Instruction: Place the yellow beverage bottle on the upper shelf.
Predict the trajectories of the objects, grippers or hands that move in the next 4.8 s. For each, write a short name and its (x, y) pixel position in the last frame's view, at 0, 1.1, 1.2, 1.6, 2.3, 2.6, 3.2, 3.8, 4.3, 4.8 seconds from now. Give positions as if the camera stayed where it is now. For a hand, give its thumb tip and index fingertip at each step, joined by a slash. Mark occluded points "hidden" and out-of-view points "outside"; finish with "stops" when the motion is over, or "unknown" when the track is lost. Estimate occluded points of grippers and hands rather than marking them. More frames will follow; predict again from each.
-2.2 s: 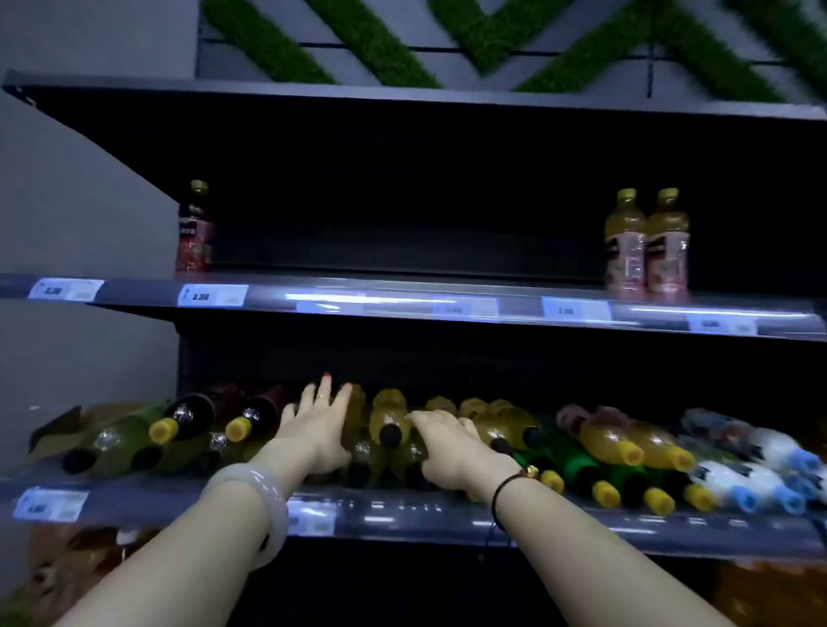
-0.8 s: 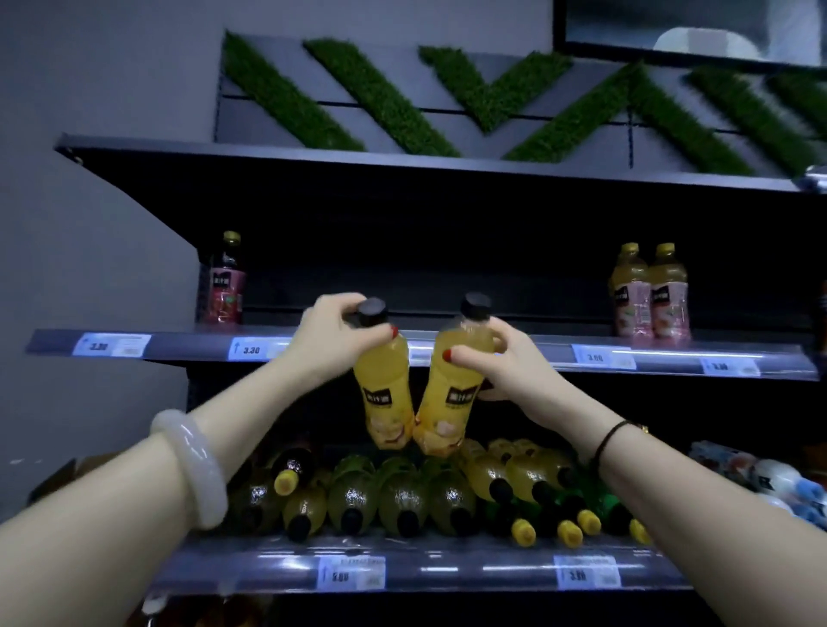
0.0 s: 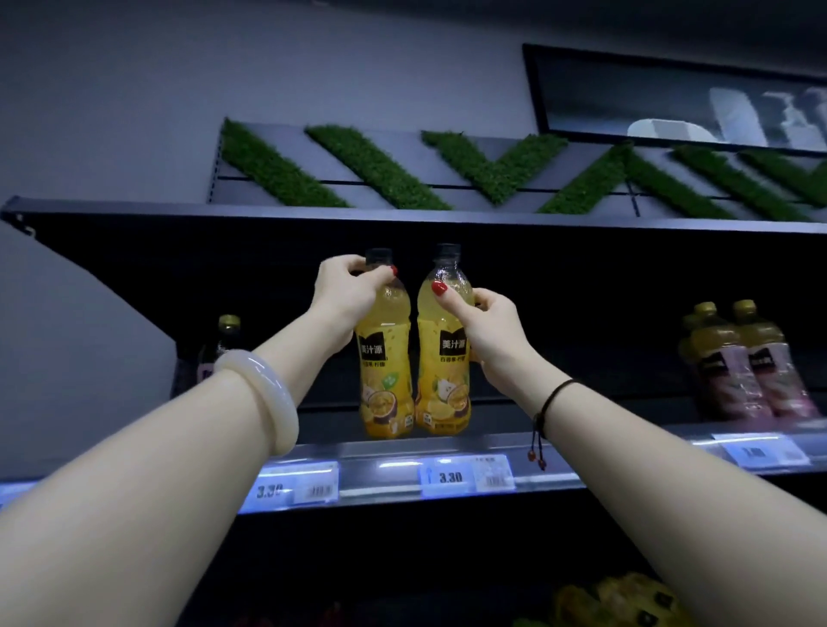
yellow juice bottle with black cap: (385, 349) (388, 380) (389, 380) (391, 371) (391, 371) (391, 371) (391, 371) hidden hidden hidden
yellow juice bottle with black cap: (445, 344) (431, 375) (431, 374) (426, 365) stops
yellow juice bottle with black cap: outside outside outside outside outside outside (589, 502) (415, 339) (394, 369) (402, 368)
yellow juice bottle with black cap: outside outside outside outside outside outside (689, 533) (484, 341) (448, 366) (448, 367)
left hand: (396, 266)/(389, 268) (402, 416)/(393, 401) (401, 401)/(386, 379) (484, 496)/(484, 485) outside/(656, 615) outside/(656, 614) (665, 504)/(612, 431) (443, 285)/(411, 286) (419, 352)/(399, 341) (420, 375)/(396, 330)
right hand: (435, 283)/(436, 300) (425, 394)/(438, 387) (444, 372)/(455, 363) (503, 477)/(493, 473) outside/(667, 616) outside/(662, 616) (696, 493)/(685, 467) (487, 274)/(502, 281) (439, 337)/(453, 329) (460, 380)/(466, 366)

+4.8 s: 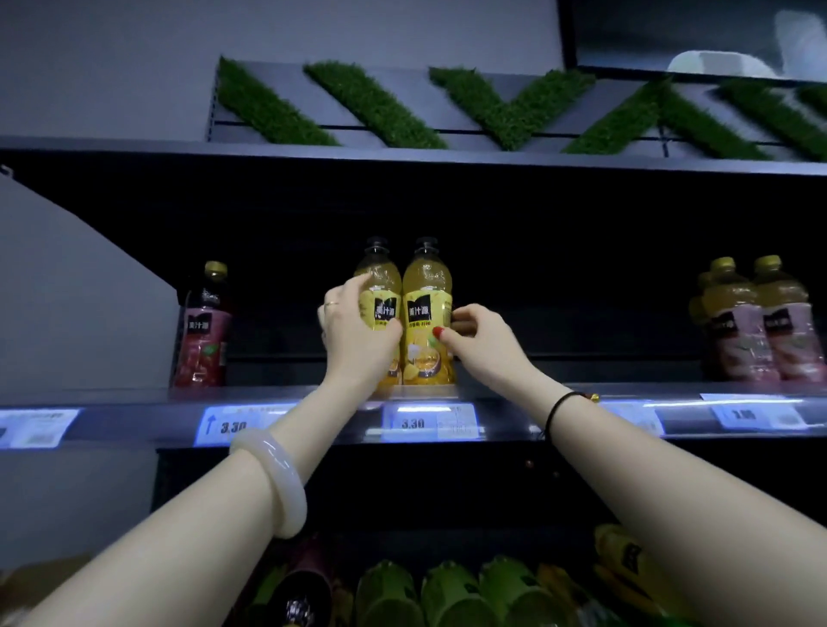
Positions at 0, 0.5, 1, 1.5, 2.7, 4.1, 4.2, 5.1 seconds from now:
yellow juice bottle with black cap: (633, 558) (633, 558) (659, 569) (631, 559) outside (735, 310) (732, 311) (617, 300)
peach drink bottle with pale pink label: (777, 573) (777, 573) (777, 573) (787, 581) outside (799, 315) stops
left hand: (393, 320)/(370, 274) (631, 500)/(641, 485) (678, 597)/(686, 532) (665, 591)/(673, 545) outside (806, 244)/(739, 269) (818, 255)/(724, 270) (649, 310)/(606, 295)
right hand: (436, 327)/(446, 314) (666, 463)/(646, 460) outside/(763, 529) outside/(737, 545) outside (806, 289)/(799, 279) (807, 293)/(806, 286) (632, 348)/(643, 341)

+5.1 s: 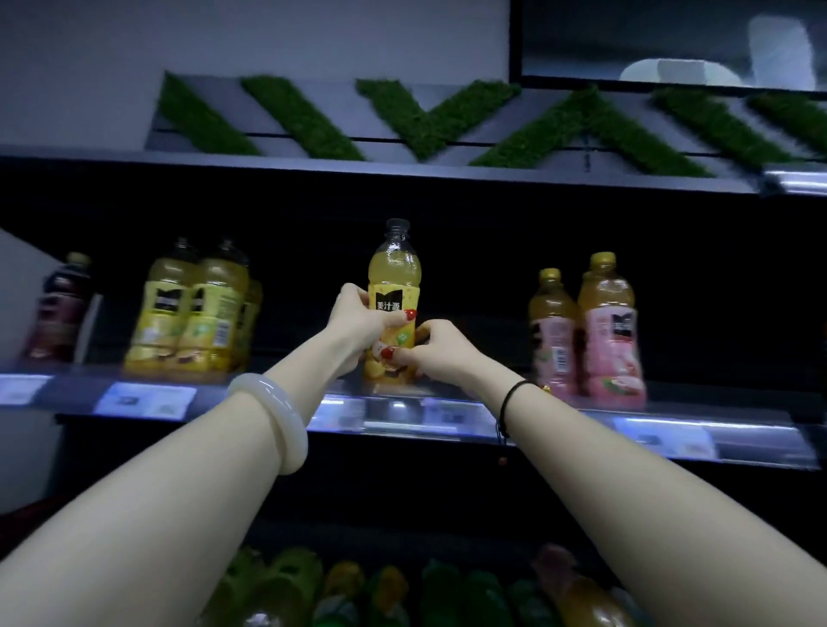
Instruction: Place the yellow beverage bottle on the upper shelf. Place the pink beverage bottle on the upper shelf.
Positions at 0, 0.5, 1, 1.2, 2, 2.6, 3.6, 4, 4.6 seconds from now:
yellow juice bottle with black cap: (393, 305) (259, 307) stops
dark red juice bottle with pink label: hidden hidden hidden outside outside outside outside outside (49, 306)
dark red juice bottle with pink label: hidden (47, 550) (47, 550) (47, 550) (47, 550) (39, 550) outside (57, 279) (94, 309)
left hand: (410, 315)/(377, 300) (245, 340)/(241, 329) (192, 387)/(204, 376) (157, 505)/(177, 492) outside/(138, 584) outside/(7, 518) outside outside (48, 296)/(55, 277)
right hand: (381, 351)/(398, 346) (250, 347)/(266, 357) (245, 383)/(260, 367) (219, 477)/(202, 455) outside/(180, 582) (36, 595)/(48, 521) outside (33, 217)/(57, 217) (66, 310)/(111, 287)

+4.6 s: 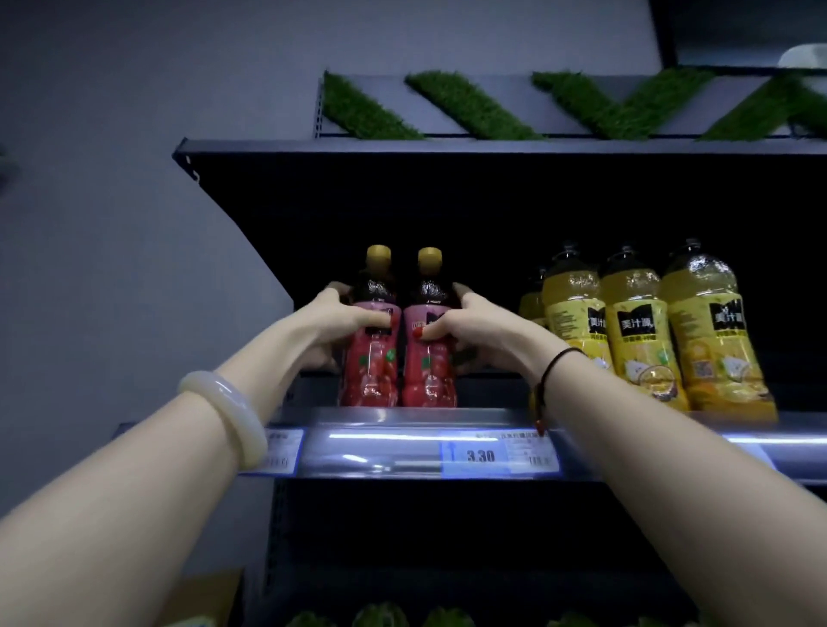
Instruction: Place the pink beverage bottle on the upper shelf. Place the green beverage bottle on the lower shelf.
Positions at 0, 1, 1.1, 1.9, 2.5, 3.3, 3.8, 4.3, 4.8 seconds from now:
left hand: (393, 319)/(360, 296) outside outside outside (298, 563)/(299, 558) outside/(278, 560) outside unknown
right hand: (418, 337)/(436, 305) outside outside outside (355, 588)/(380, 561) outside/(411, 588) outside unknown

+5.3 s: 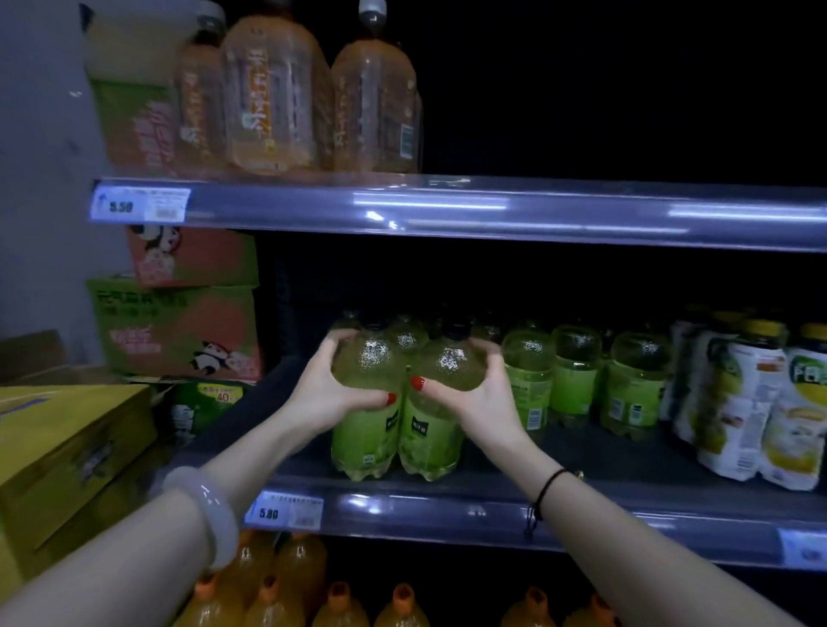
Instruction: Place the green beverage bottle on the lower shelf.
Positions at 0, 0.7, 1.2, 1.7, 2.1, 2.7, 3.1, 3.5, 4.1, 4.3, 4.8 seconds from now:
green drink bottle with black cap: (439, 403) (420, 406) (433, 388) stops
left hand: (390, 398)/(364, 338) (376, 395)/(342, 346) (503, 174)/(488, 144) outside outside outside outside outside outside outside outside
right hand: (414, 383)/(462, 338) (421, 394)/(456, 346) (542, 182)/(525, 161) outside outside outside outside outside outside outside unknown

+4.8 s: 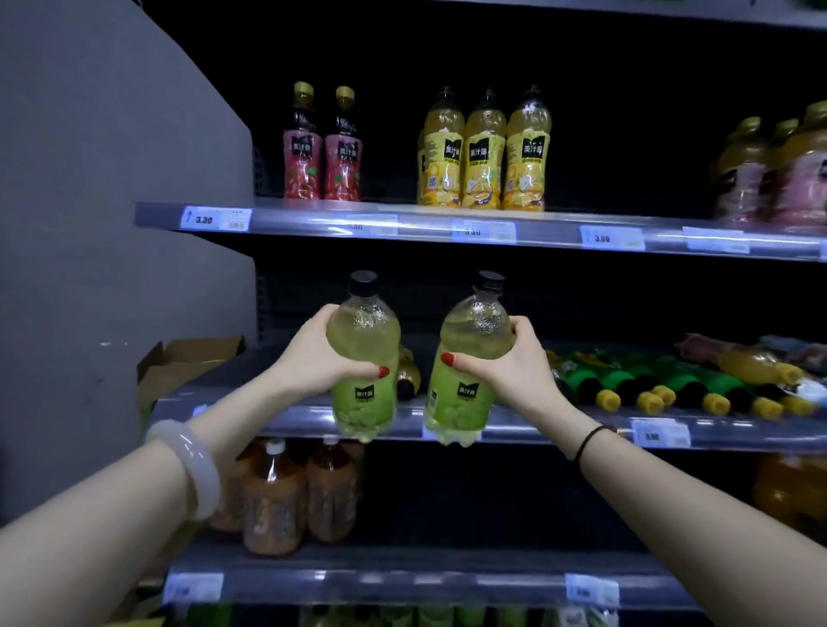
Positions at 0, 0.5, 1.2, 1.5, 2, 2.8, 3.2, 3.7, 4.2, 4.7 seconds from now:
green drink bottle with black cap: (363, 358) (393, 608) outside outside outside outside hidden hidden hidden hidden
green drink bottle with black cap: (468, 361) (465, 598) outside outside outside outside hidden hidden hidden hidden
green drink bottle with black cap: (490, 371) (490, 371) (490, 371) (490, 371) (490, 371) (490, 371) (490, 371) (490, 371) (494, 371) (492, 352)
green drink bottle with black cap: (534, 367) (534, 367) (534, 367) (534, 367) (534, 367) (534, 367) (534, 367) (534, 367) (537, 368) (541, 351)
left hand: (383, 374)/(363, 322) outside/(394, 537) outside outside/(391, 612) outside/(383, 617) outside (481, 537)/(474, 524) (489, 357)/(488, 341) (478, 383)/(510, 346) (492, 377)/(500, 334)
right hand: (445, 360)/(487, 325) (441, 604)/(479, 532) outside outside/(465, 615) outside outside (487, 563)/(482, 539) (510, 371)/(503, 357) (577, 386)/(540, 349) (541, 368)/(531, 331)

